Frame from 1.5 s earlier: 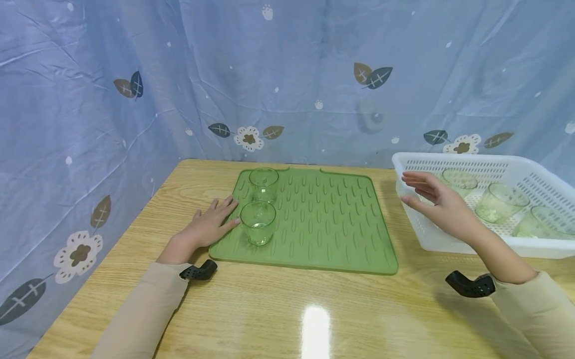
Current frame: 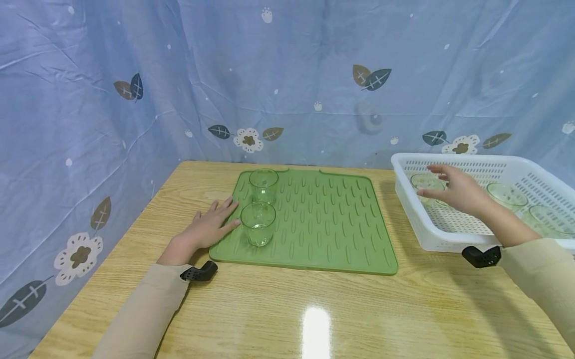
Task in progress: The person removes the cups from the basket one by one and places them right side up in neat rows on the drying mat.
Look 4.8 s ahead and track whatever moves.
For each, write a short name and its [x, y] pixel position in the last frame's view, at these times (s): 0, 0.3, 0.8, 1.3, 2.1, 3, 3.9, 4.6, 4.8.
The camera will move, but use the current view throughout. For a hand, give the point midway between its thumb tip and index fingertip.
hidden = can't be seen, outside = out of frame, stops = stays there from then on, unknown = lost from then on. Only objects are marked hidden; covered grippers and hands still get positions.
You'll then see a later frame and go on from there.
clear green glass cup: [426, 189] [426, 189] [426, 189] [427, 193] [428, 193] [439, 189] [439, 178] [435, 175] [426, 176]
right hand: [426, 179] [428, 179] [428, 184] [430, 187] [432, 192] [444, 180] [440, 166] [435, 162] [426, 163]

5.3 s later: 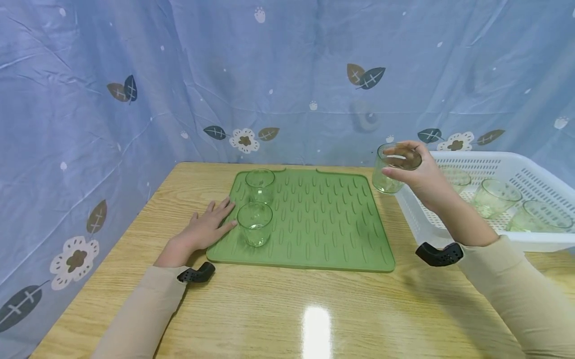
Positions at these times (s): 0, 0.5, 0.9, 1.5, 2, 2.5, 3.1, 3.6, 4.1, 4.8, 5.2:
clear green glass cup: [395, 168] [365, 169] [341, 172] [319, 178] [312, 184] [306, 189] stops
right hand: [393, 156] [361, 157] [338, 162] [317, 169] [308, 174] [304, 177] [304, 181] [303, 182] [304, 181] [312, 183] [325, 176]

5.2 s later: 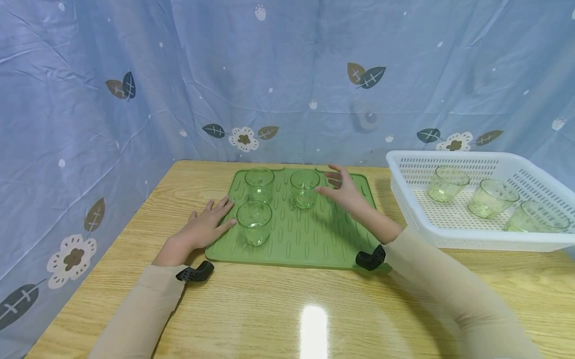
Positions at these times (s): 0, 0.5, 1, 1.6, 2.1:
right hand: [324, 175] [334, 173] [355, 175] [392, 174] [423, 170]

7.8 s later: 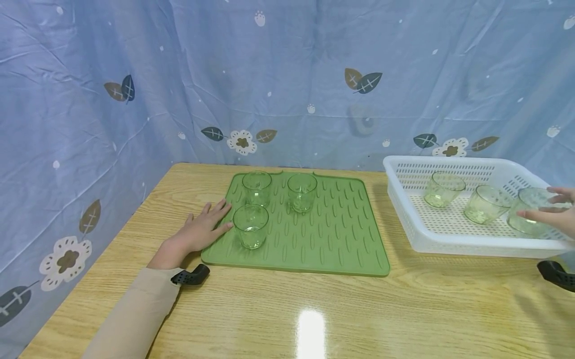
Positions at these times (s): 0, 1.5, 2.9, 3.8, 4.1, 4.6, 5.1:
clear green glass cup: [535, 211] [538, 189] [478, 178] [433, 185] [413, 189] [375, 202] [347, 212]
right hand: [546, 193] [544, 175] [473, 164] [426, 177] [406, 183] [367, 197] [340, 209]

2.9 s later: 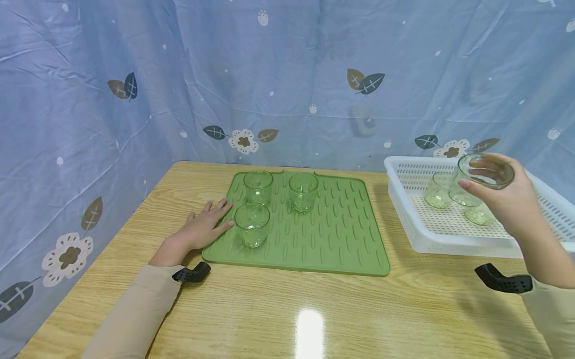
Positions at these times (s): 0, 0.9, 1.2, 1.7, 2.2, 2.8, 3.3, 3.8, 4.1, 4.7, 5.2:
clear green glass cup: [479, 179] [434, 186] [414, 189] [376, 202] [348, 212] [329, 216] [314, 224] [304, 227] [302, 228] [299, 232] [298, 232]
right hand: [474, 166] [427, 177] [407, 183] [368, 197] [341, 209] [322, 212] [306, 221] [297, 221] [296, 222] [293, 226] [292, 226]

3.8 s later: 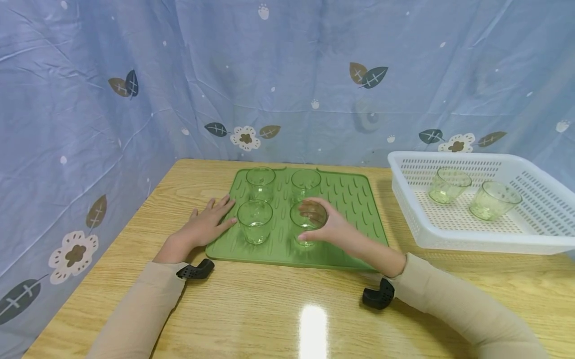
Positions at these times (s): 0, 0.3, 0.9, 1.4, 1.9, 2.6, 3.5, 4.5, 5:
right hand: [300, 218] [298, 219] [296, 223] [294, 223] [298, 224] [320, 213] [384, 197] [454, 188] [479, 179]

